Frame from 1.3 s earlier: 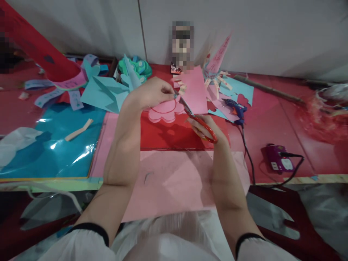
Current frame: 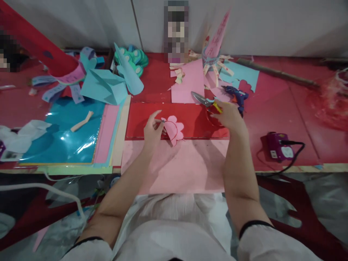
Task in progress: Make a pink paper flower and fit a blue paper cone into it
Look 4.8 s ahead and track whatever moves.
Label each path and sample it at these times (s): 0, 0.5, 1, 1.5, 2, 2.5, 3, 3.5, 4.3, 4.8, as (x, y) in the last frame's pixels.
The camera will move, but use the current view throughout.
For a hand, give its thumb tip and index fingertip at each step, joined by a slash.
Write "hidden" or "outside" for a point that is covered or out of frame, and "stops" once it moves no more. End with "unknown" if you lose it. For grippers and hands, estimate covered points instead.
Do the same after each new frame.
pink paper flower: (173, 129) (180, 111) (181, 116) (182, 115) (178, 108) (180, 112) (177, 119) (181, 116) (181, 114) (182, 113)
left hand: (163, 122)/(161, 113) (166, 111)/(167, 108) (170, 114)/(171, 107) (171, 113)/(169, 114) (169, 107)/(165, 112) (174, 113)/(169, 114) (175, 118)/(171, 118) (172, 115)/(170, 115) (168, 106)/(170, 110) (171, 110)/(170, 112)
right hand: (211, 115)/(212, 101) (197, 98)/(190, 99) (189, 114)/(189, 111) (190, 112)/(190, 110) (182, 115)/(187, 115) unknown

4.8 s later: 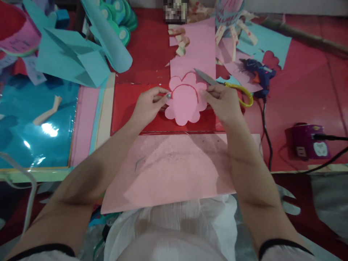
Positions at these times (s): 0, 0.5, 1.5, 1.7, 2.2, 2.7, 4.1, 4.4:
pink paper flower: (185, 99) (187, 90) (184, 89) (186, 88) (180, 99) (180, 102) (182, 113) (179, 111)
light blue paper cone: (109, 38) (109, 38) (109, 38) (109, 38) (109, 38) (137, 35) (185, 89) (185, 90)
left hand: (171, 94)/(169, 97) (173, 98)/(168, 100) (172, 100)/(170, 102) (174, 97)/(169, 104) outside outside (184, 110)/(184, 78) (155, 77)/(166, 66)

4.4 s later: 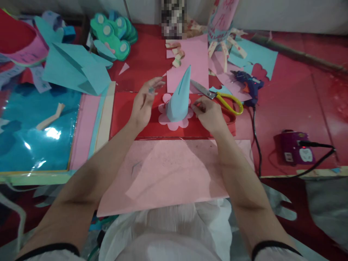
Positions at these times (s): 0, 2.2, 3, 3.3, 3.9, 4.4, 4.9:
pink paper flower: (175, 118) (174, 111) (173, 112) (174, 108) (176, 94) (174, 95) (175, 100)
light blue paper cone: (180, 99) (88, 52) (86, 75) stops
left hand: (152, 89)/(162, 79) (127, 72)/(91, 41) (166, 106)/(159, 103) (165, 102)/(159, 107) (166, 97)/(161, 100) (169, 100)/(163, 79) (175, 107)/(174, 109)
right hand: (193, 106)/(194, 108) (190, 108)/(191, 107) (187, 116)/(192, 109) (186, 112)/(190, 106) (192, 95)/(192, 100) (184, 101)/(191, 94) (177, 107)/(183, 106)

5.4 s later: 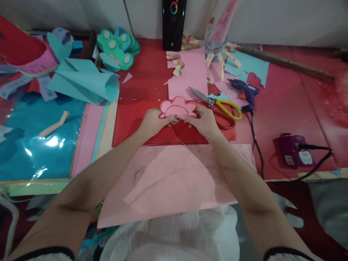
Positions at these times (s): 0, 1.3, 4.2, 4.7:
pink paper flower: (178, 109) (175, 102) (173, 107) (174, 107)
scissors with red and yellow handles: (212, 102) (210, 102) (192, 90) (192, 90)
left hand: (176, 116)/(176, 119) (174, 108)/(171, 113) (172, 110)/(172, 119) (172, 110)/(172, 120)
right hand: (180, 116)/(182, 111) (221, 118)/(222, 106) unknown

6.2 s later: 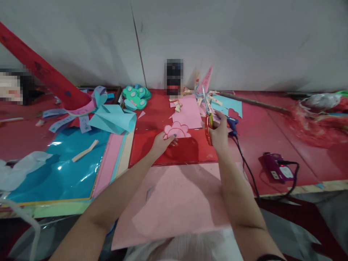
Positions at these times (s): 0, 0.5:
scissors with red and yellow handles: (208, 115) (202, 120)
right hand: (204, 123)/(213, 112) (192, 125)/(195, 121)

